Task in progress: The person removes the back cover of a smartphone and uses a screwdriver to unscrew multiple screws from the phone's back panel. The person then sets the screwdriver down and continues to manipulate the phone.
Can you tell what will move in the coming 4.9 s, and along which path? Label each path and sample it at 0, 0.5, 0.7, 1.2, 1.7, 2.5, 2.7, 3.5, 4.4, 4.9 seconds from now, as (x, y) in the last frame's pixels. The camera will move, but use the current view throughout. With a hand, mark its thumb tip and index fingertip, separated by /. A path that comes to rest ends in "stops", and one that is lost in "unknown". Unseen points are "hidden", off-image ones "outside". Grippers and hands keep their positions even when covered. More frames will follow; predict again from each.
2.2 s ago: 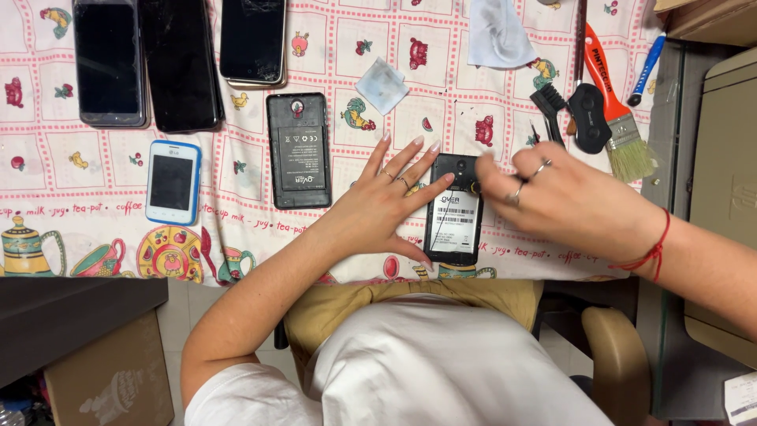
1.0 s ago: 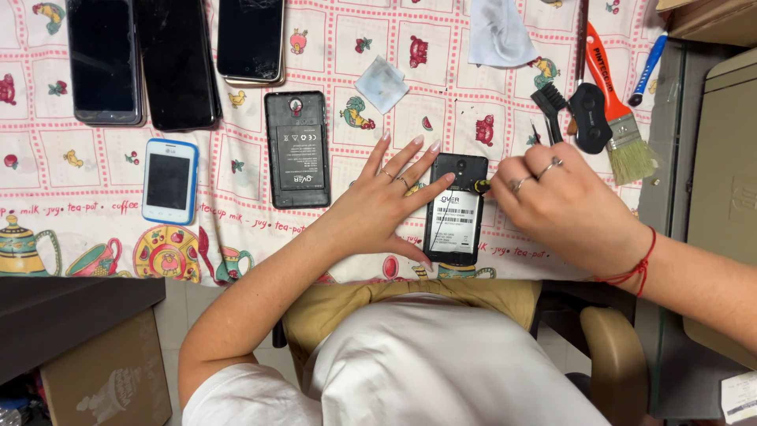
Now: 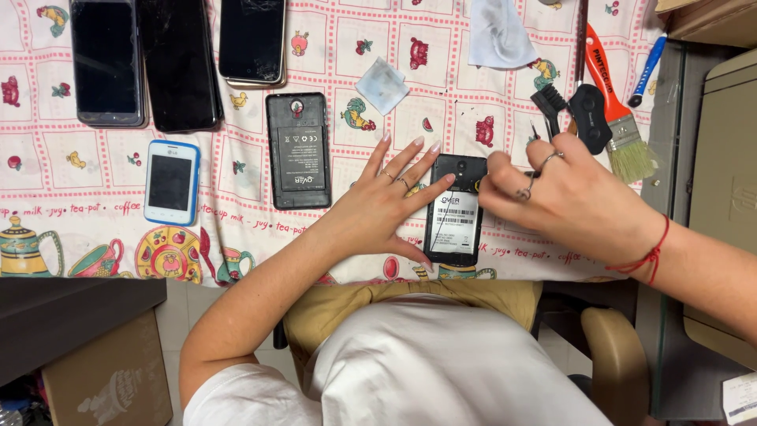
yellow and black screwdriver: (480, 186) (482, 188) (477, 187) (483, 187) (481, 187) (490, 184) (489, 187) (496, 181) (480, 195) (483, 194)
left hand: (427, 267)/(453, 178) (428, 268)/(453, 177) (428, 269)/(453, 178) (429, 269)/(453, 178) (429, 270)/(453, 176) (425, 278)/(435, 156) (432, 272)/(440, 157) (442, 275)/(454, 178) (434, 281)/(451, 166) (434, 281)/(454, 170)
right hand: (525, 177)/(500, 181) (516, 181)/(504, 182) (515, 181)/(485, 187) (514, 179)/(506, 177) (513, 179)/(506, 181) (486, 197)/(522, 176) (492, 192)/(523, 188) (496, 197)/(529, 171) (491, 228)/(511, 220) (530, 193)/(523, 209)

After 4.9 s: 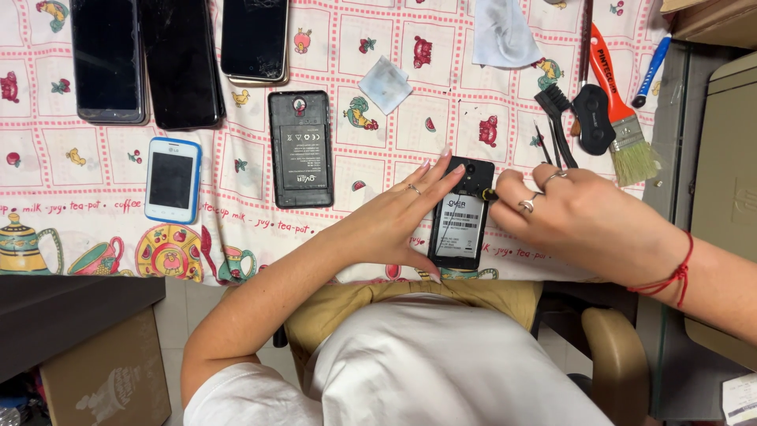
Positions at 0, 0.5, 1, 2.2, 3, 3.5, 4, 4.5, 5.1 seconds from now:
yellow and black screwdriver: (490, 195) (501, 190) (492, 192) (496, 194) (494, 189) (503, 187) (493, 193) stops
left hand: (438, 282)/(460, 170) (438, 281)/(462, 176) (437, 280)/(463, 177) (438, 277)/(461, 181) (440, 276)/(453, 218) stops
right hand: (537, 195)/(530, 211) (508, 199)/(541, 190) (522, 195)/(524, 205) (533, 190)/(538, 207) (525, 181)/(529, 188) (501, 195)/(540, 181) (519, 188)/(511, 188) (508, 190)/(528, 170) (498, 199)/(514, 160)

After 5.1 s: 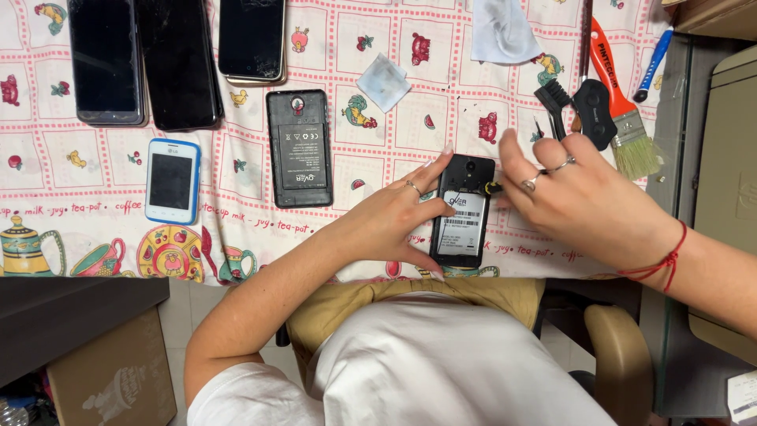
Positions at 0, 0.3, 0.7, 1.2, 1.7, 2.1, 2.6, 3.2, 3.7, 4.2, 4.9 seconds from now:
right hand: (497, 196)/(513, 157) (522, 179)/(521, 181) (497, 196)/(513, 161) (490, 205)/(519, 160) (504, 191)/(504, 144) (525, 180)/(523, 183) (516, 188)/(523, 196) (509, 195)/(536, 192) (505, 192)/(523, 178) (515, 189)/(519, 179) (522, 179)/(527, 185)

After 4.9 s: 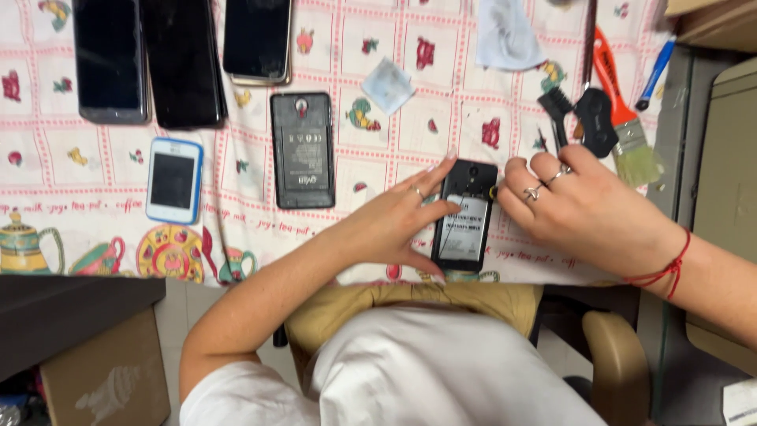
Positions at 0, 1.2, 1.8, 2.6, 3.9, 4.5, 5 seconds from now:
right hand: (524, 185)/(528, 192) (544, 180)/(541, 192) (536, 181)/(536, 176) (498, 204)/(530, 165) (523, 187)/(528, 188) stops

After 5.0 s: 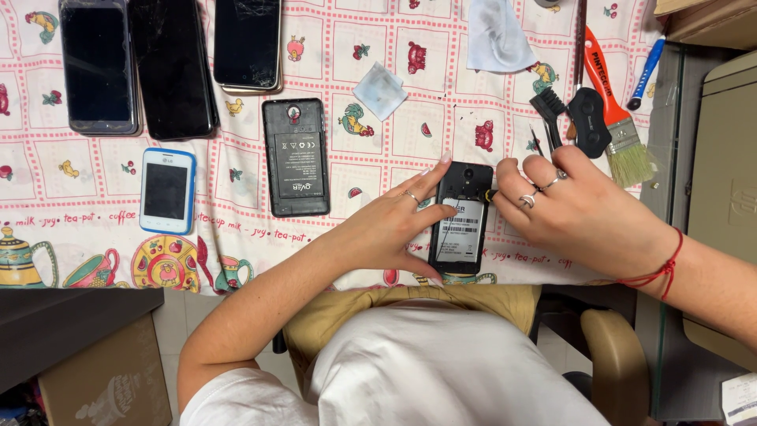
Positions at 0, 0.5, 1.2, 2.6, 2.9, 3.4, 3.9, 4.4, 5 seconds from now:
black smartphone with open back and white barcode label: (460, 218) (461, 218) (460, 220) (435, 189) (427, 192) (442, 217) (450, 219) stops
yellow and black screwdriver: (491, 195) (503, 179) (511, 115) (508, 158) (508, 192) (502, 177) (497, 187) (491, 192) (492, 193)
left hand: (439, 284)/(453, 215) (439, 284)/(452, 214) (437, 285)/(452, 215) (388, 223)/(404, 198) (400, 246)/(414, 175) (424, 245)/(448, 200) (436, 246)/(446, 213) stops
right hand: (515, 186)/(521, 189) (537, 163)/(539, 176) (562, 132)/(548, 122) (554, 160)/(546, 161) (553, 189)/(544, 193) (556, 168)/(537, 171) (541, 179)/(535, 186) (536, 187)/(529, 192) (534, 185)/(530, 191)

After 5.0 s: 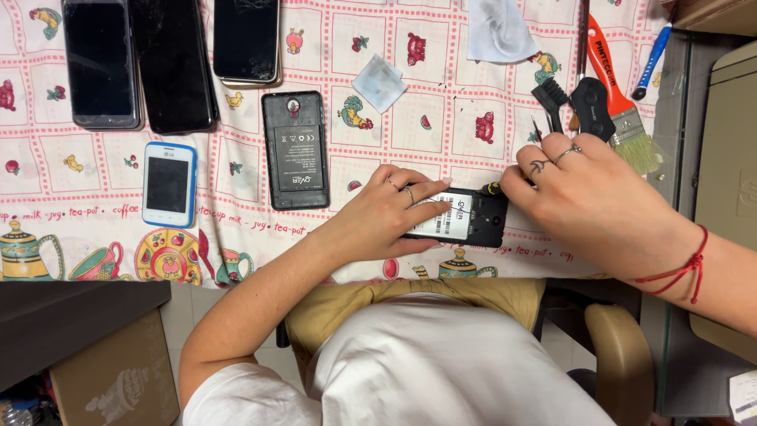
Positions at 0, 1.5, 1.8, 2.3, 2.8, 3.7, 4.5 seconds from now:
left hand: (437, 243)/(447, 207) (445, 251)/(439, 229) (445, 251)/(438, 226) (444, 253)/(444, 220) (446, 252)/(443, 221) (412, 204)/(456, 187) (391, 193)/(407, 177)
right hand: (537, 180)/(533, 187) (514, 194)/(517, 205) (496, 198)/(516, 152) (481, 223)/(518, 175) (497, 201)/(515, 161) (536, 186)/(538, 191) (538, 190)/(519, 195)

